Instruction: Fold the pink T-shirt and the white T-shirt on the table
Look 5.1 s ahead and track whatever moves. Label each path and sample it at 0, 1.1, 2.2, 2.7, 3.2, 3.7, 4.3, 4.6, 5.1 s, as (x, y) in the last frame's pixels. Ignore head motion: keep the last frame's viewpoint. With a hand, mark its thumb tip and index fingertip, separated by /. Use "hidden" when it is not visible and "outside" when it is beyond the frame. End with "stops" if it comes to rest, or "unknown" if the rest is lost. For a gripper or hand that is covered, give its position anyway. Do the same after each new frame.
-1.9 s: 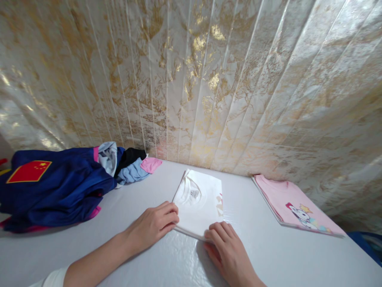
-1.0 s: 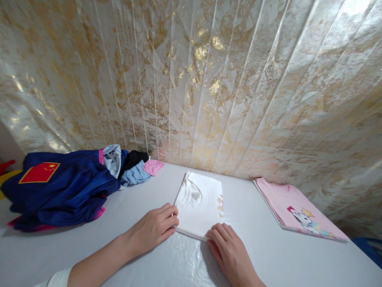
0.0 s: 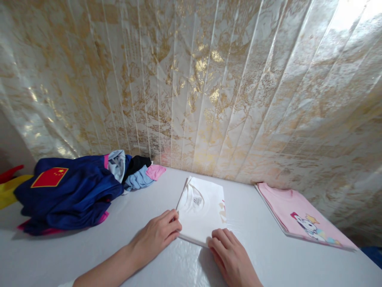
white T-shirt: (201, 211) (201, 210) (216, 230) (213, 235) (214, 232) (211, 223) (208, 223) (208, 221) (208, 225)
left hand: (176, 230)/(178, 235) (175, 227)/(181, 228) (174, 219)/(179, 224) (177, 213)/(181, 209) (178, 211)/(180, 207) (177, 197)/(179, 195) (176, 223)/(178, 200) (198, 237)/(202, 213) (196, 220)/(192, 200)
right hand: (214, 245)/(210, 251) (220, 241)/(214, 244) (214, 257)/(206, 250) (239, 223)/(241, 215) (236, 211)/(236, 212) (233, 198)/(234, 202) (230, 206)/(228, 197) (223, 212)/(224, 204) (215, 225)/(220, 209)

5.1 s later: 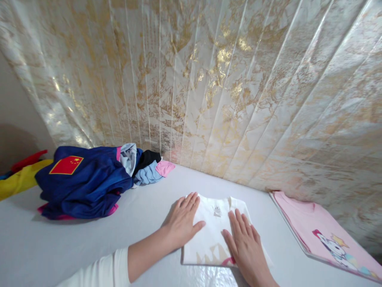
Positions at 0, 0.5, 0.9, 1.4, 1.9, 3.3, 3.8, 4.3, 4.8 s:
white T-shirt: (217, 231) (217, 232) (216, 231) (214, 228) (218, 220) (205, 208) stops
left hand: (205, 225)/(201, 202) (186, 200)/(187, 197) (185, 197)/(189, 194) (193, 199)/(195, 199) (182, 248)/(195, 233) (198, 242)/(204, 242) (189, 235)/(188, 243) (184, 241)/(193, 244) (182, 237)/(190, 246)
right hand: (225, 232)/(230, 215) (223, 221)/(223, 205) (193, 195)/(195, 198) (206, 189)/(211, 200) (208, 230)/(196, 225) (225, 243)/(215, 236) (222, 241)/(211, 234) (236, 241)/(222, 235) (230, 244)/(219, 241)

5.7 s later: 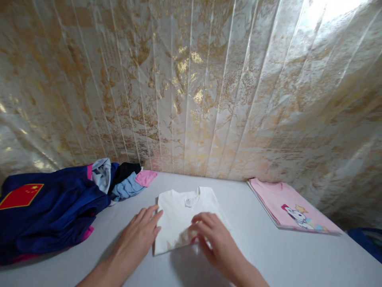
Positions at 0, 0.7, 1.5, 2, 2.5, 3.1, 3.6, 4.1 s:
white T-shirt: (190, 218) (190, 236) (195, 221) (193, 218) stops
left hand: (156, 228)/(164, 218) (188, 222)/(187, 205) (195, 212)/(199, 203) (172, 253)/(177, 259) (152, 263)/(168, 257) (174, 252)/(178, 253) (170, 247)/(177, 251) (168, 241)/(178, 241)
right hand: (198, 241)/(188, 242) (215, 224)/(208, 223) (222, 222)/(215, 220) (216, 244)/(210, 248) (218, 249)/(211, 251) (221, 258)/(212, 253) (221, 249)/(210, 250) (222, 249)/(212, 253)

